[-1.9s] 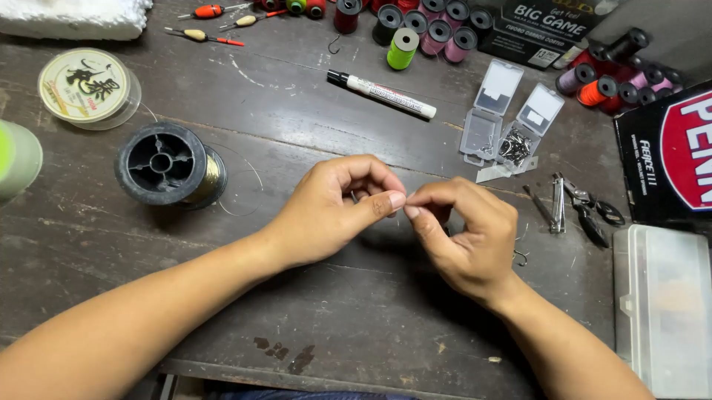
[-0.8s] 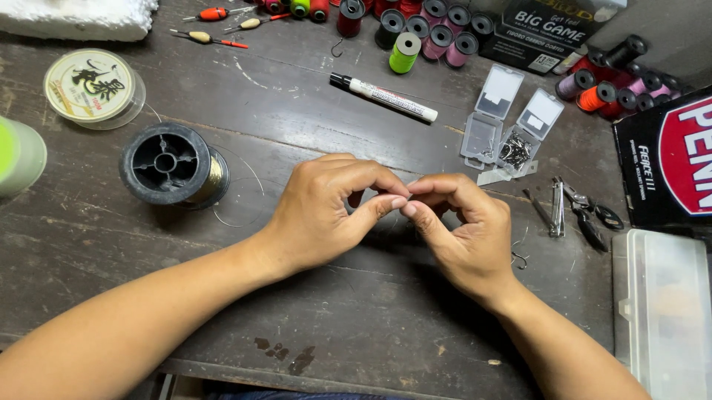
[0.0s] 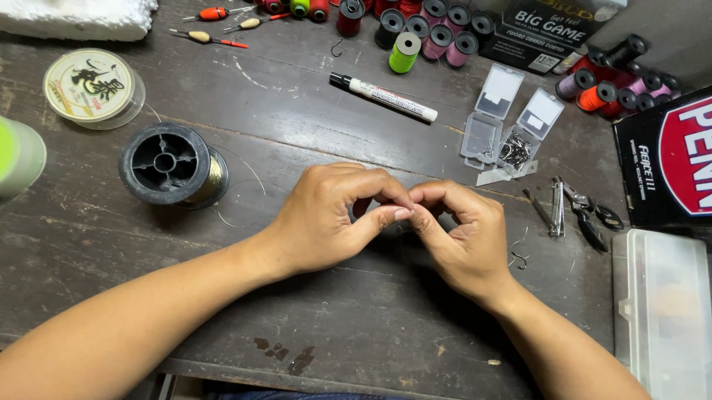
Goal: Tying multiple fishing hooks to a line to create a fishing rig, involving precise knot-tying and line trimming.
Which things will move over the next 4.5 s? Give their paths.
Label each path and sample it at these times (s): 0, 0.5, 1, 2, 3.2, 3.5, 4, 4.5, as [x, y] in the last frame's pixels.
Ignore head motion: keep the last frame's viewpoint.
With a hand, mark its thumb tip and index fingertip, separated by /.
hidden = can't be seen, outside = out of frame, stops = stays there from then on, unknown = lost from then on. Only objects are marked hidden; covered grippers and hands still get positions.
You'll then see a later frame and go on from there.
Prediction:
left hand: [410, 206]/[413, 206] [408, 206]/[411, 203] [403, 209]/[406, 206] [400, 212]/[403, 207] [403, 206]/[405, 198] [402, 201]/[407, 195] [410, 207]/[418, 201] [398, 199]/[399, 197]

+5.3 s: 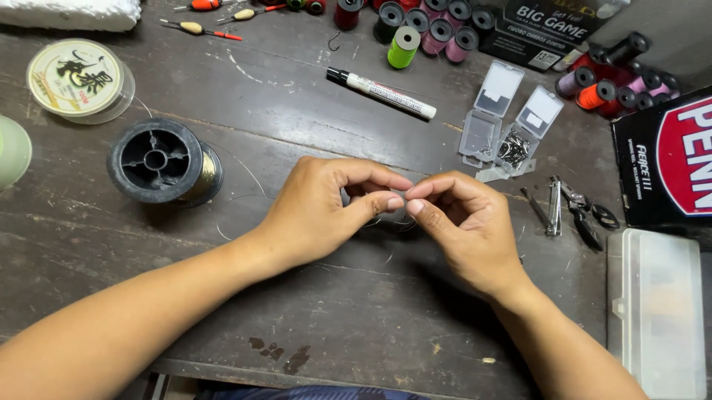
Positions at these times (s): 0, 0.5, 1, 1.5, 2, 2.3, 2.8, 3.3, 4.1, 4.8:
thin clear fishing line: [405, 201] [405, 203] [401, 204] [407, 236] [416, 238] [437, 194] [429, 197] [430, 200] [420, 223] [421, 232]
small dark fishing hook: hidden hidden hidden hidden hidden [434, 210] [430, 234] [437, 244] hidden hidden
left hand: [399, 199]/[409, 185] [398, 195]/[405, 197] [391, 186]/[395, 200] [401, 211]/[411, 224] [421, 228]/[415, 225] [406, 213]/[404, 220] [404, 205]/[402, 212] [406, 209]/[400, 214] [416, 240]/[412, 243] [411, 232]/[412, 251]
right hand: [409, 200]/[409, 191] [412, 207]/[413, 193] [433, 222]/[425, 228] [370, 250]/[363, 233] [408, 221]/[408, 222] [467, 167]/[472, 155] [455, 181]/[451, 172] [453, 178]/[448, 172] [422, 191]/[416, 187] [434, 202]/[424, 207]

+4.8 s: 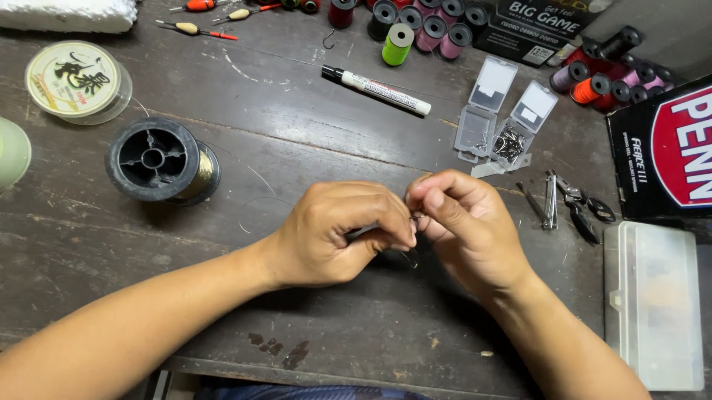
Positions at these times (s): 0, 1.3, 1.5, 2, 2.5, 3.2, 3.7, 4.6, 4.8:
thin clear fishing line: [415, 226] [411, 234] [410, 225] [437, 215] [440, 214] [426, 221] [420, 220] [423, 226] [425, 225]
left hand: [404, 226]/[405, 244] [392, 265]/[396, 272] [395, 247]/[398, 258] [400, 250]/[396, 260] [393, 253]/[395, 261] [401, 238]/[401, 240] [396, 259]/[394, 267] [396, 244]/[396, 251] [401, 238]/[399, 243]
right hand: [428, 196]/[418, 201] [418, 205]/[416, 204] [418, 209]/[412, 209] [479, 143]/[477, 149] [495, 134]/[489, 144] [447, 188]/[445, 187] [451, 193]/[445, 183] [488, 159]/[484, 163] [462, 197]/[462, 194]

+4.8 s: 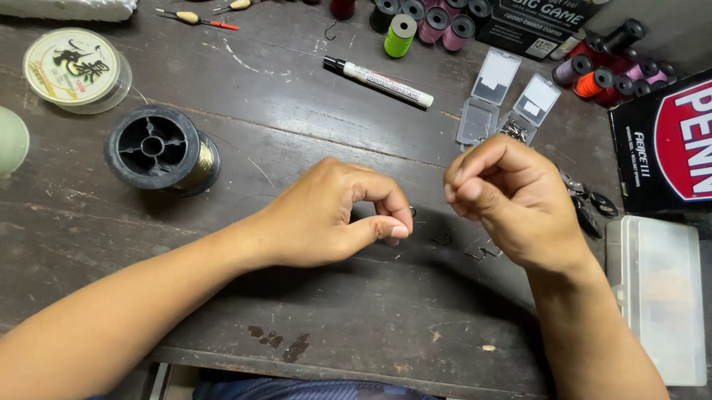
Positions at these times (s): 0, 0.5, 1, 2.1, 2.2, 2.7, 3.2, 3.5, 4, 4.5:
thin clear fishing line: [427, 216] [415, 225] [419, 214] [412, 228] [410, 228] [393, 207] [398, 200] [401, 213] [409, 198] [412, 205]
small dark fishing hook: [412, 211] [413, 206] hidden hidden hidden hidden hidden [385, 233] stops
left hand: [404, 229]/[402, 234] [403, 221]/[403, 228] [407, 255]/[401, 270] [410, 223]/[407, 228] [410, 220]/[405, 225] [389, 202]/[397, 206] [398, 195]/[397, 200] [394, 186]/[393, 194] [393, 191]/[395, 196] [394, 206]/[395, 210]
right hand: [465, 187]/[465, 185] [434, 224]/[444, 209] [440, 197]/[450, 185] [424, 224]/[437, 214] [418, 226]/[433, 211] [395, 224]/[393, 205] [407, 196]/[404, 203] [496, 153]/[500, 157] [430, 192]/[424, 176] [426, 194]/[430, 188]

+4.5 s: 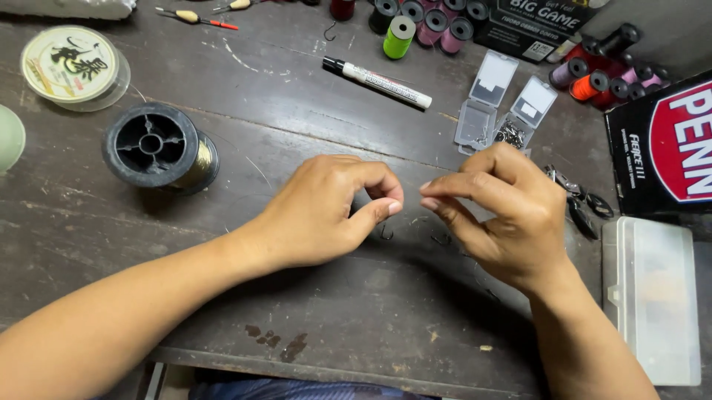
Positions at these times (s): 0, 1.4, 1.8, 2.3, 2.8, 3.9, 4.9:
thin clear fishing line: [412, 203] [409, 183] [420, 182] [420, 182] [433, 177] [436, 161] [421, 172]
small dark fishing hook: [385, 232] [463, 252] [478, 256] [481, 254] [485, 206] [494, 199] hidden
left hand: [393, 204]/[394, 209] [390, 175]/[387, 182] [397, 183]/[397, 189] [399, 182]/[398, 188] [397, 180]/[395, 187] [368, 161]/[383, 166] [361, 180]/[370, 192]
right hand: [425, 193]/[429, 186] [428, 184]/[425, 187] [437, 180]/[438, 182] [440, 183]/[442, 182] [469, 169]/[469, 169] [503, 145]/[499, 155] [471, 163]/[474, 166]

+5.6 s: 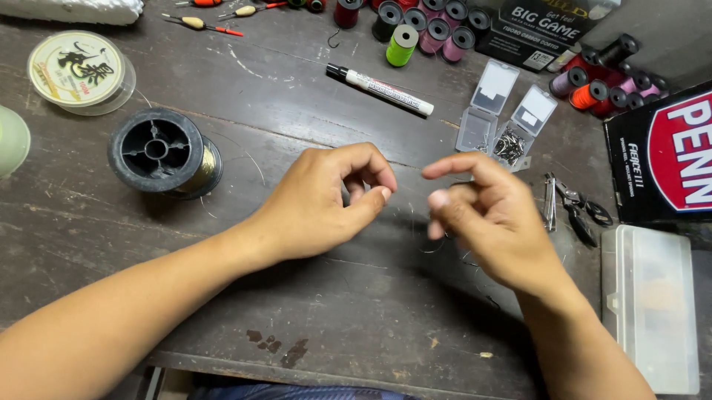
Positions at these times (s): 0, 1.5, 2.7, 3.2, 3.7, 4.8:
thin clear fishing line: [407, 202] [412, 206] [397, 213] [412, 207] [421, 201] [410, 167]
left hand: [382, 194]/[388, 194] [397, 201]/[395, 206] [382, 173]/[351, 199] [404, 206]/[404, 209] [413, 205]/[401, 197] [351, 150]/[361, 154]
right hand: [434, 197]/[425, 176] [428, 213]/[427, 212] [406, 243]/[409, 240] [419, 214]/[413, 204] [446, 193]/[445, 194] [451, 172]/[453, 173]

